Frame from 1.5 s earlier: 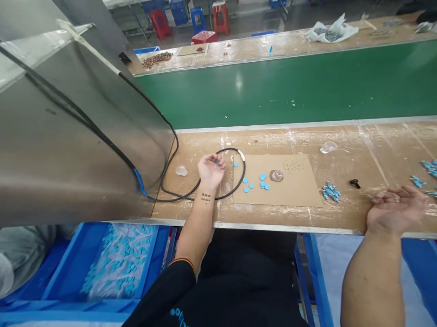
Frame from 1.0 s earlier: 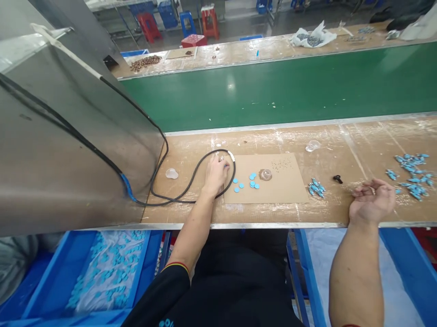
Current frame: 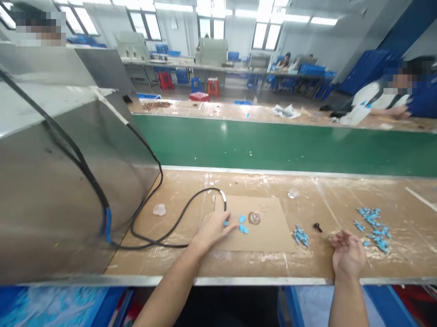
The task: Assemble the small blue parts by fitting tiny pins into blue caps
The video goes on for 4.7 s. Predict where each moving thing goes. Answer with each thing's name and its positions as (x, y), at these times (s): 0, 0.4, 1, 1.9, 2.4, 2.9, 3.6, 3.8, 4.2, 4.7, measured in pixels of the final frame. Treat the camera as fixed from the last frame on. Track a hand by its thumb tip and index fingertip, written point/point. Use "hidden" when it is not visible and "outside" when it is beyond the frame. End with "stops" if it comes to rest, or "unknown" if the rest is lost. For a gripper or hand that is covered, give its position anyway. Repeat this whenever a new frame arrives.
handful of round blue caps: (227, 223) (227, 223) (227, 223) (237, 223) hidden hidden (213, 205) (212, 206) (214, 203) (220, 204)
left hand: (236, 223)/(228, 222) (229, 237)/(229, 224) (229, 226)/(225, 226) (244, 221)/(239, 212) (247, 225)/(244, 219) (239, 221)/(241, 222) (216, 191)/(215, 198) (215, 195)/(215, 195) (211, 194)/(217, 199) unknown
right hand: (348, 235)/(345, 233) (344, 234)/(342, 232) (341, 234)/(340, 231) (344, 234)/(344, 233) (344, 233)/(342, 233) (343, 232)/(340, 232) (343, 230)/(340, 232) (342, 230)/(339, 232) (308, 233)/(306, 231) (307, 233)/(309, 234)

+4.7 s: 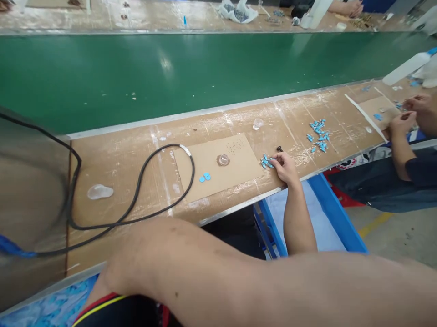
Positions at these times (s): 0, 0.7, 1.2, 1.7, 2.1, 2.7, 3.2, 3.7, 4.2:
handful of round blue caps: (172, 162) (182, 160) (193, 164) (188, 169) (190, 170) (189, 167) (190, 171) (189, 171) (184, 167)
small blue pin part: hidden (273, 147) (234, 150) (232, 152) (233, 151) (230, 152) stops
right hand: (270, 159)/(272, 159) (268, 147)/(266, 145) (232, 152)/(233, 147) (231, 153)/(233, 148) (231, 153)/(233, 148) (228, 155)/(230, 151) stops

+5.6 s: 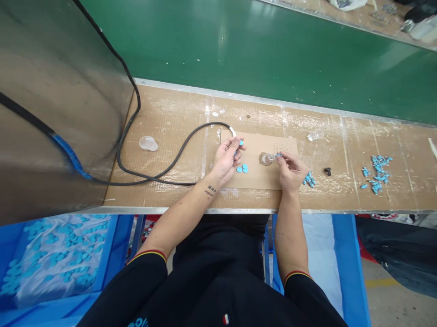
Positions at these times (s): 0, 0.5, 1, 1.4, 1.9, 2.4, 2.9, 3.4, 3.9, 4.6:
handful of round blue caps: (236, 152) (240, 158) (240, 153) (239, 152) (240, 160) (243, 164) stops
small blue pin part: (278, 155) (284, 148) (265, 149) (262, 149) (262, 152) (263, 166) (259, 166) (262, 171) stops
round blue cap: (241, 143) (252, 147) (256, 147) (255, 147) (259, 151) (263, 158) (262, 159) (264, 165) (264, 165) (261, 164)
left hand: (241, 134)/(241, 141) (257, 142)/(253, 143) (258, 148)/(249, 150) (256, 147)/(249, 150) (265, 156)/(256, 158) (263, 162)/(266, 163) (263, 161)/(261, 160) (268, 173)/(260, 167) (268, 173)/(260, 167) (261, 170)/(253, 166)
right hand: (277, 156)/(277, 154) (287, 149)/(287, 146) (265, 151)/(268, 149) (259, 152)/(264, 149) (261, 154)/(263, 151) (264, 162)/(287, 152) (262, 164)/(289, 148) (263, 168)/(295, 152) (263, 168)/(291, 156) (262, 166)/(286, 155)

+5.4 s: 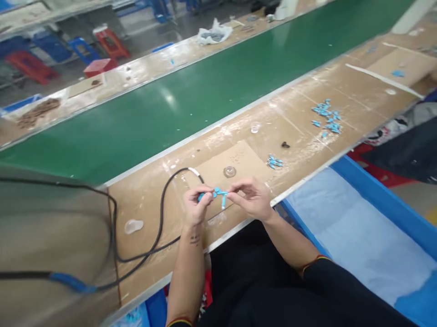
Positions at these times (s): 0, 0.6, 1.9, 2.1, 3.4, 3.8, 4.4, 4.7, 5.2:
handful of round blue caps: (201, 196) (184, 196) (178, 195) (181, 193) (188, 190) (192, 189) (191, 182) (196, 189) (194, 187)
small blue pin part: (224, 199) (322, 179) hidden hidden hidden hidden hidden hidden hidden
small blue pin part: hidden hidden hidden hidden (239, 156) (239, 157) (236, 164) stops
round blue cap: (216, 193) (322, 179) hidden hidden hidden hidden hidden hidden hidden
left hand: (211, 193)/(211, 193) (182, 183)/(181, 184) (180, 187)/(168, 183) (181, 184)/(170, 182) (180, 174)/(183, 180) (188, 176)/(186, 175) (193, 176)/(188, 177) (191, 175)/(189, 176) (186, 175)/(189, 176)
right hand: (226, 196)/(231, 189) (326, 174)/(325, 178) (354, 163)/(349, 161) (326, 154)/(323, 151) (240, 157)/(238, 154) (238, 160)/(239, 153) (235, 165)/(236, 164) stops

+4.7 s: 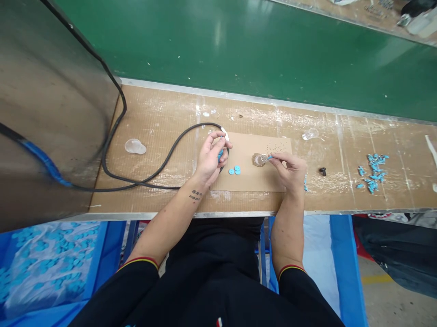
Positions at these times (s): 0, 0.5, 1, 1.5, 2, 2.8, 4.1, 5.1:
handful of round blue caps: (221, 154) (221, 150) (220, 153) (220, 153) (221, 153) (220, 154) (232, 160) (229, 161)
small blue pin part: (270, 158) (270, 158) (270, 158) (269, 158) (269, 159) (280, 155) (259, 157) (252, 157)
left hand: (226, 137)/(223, 137) (221, 133)/(224, 136) (223, 135)/(225, 137) (224, 136)/(226, 137) (228, 137)/(227, 138) (229, 137)/(227, 139) (248, 160)/(245, 149) (253, 163)/(242, 157)
right hand: (269, 158)/(269, 157) (268, 158)/(268, 158) (270, 158)/(272, 157) (269, 159)/(269, 158) (269, 158)/(268, 158) (278, 157)/(280, 155) (258, 160)/(263, 155) (250, 162)/(250, 161)

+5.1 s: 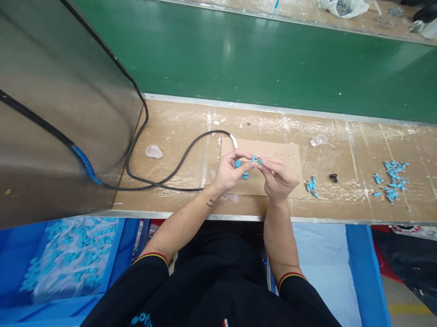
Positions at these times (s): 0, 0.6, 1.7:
small blue pin part: (259, 161) (259, 162) (259, 171)
left hand: (260, 166)/(249, 161) (262, 167)/(254, 163) (263, 169)/(257, 169)
right hand: (257, 166)/(258, 165) (258, 166)/(258, 166) (259, 169)/(276, 157)

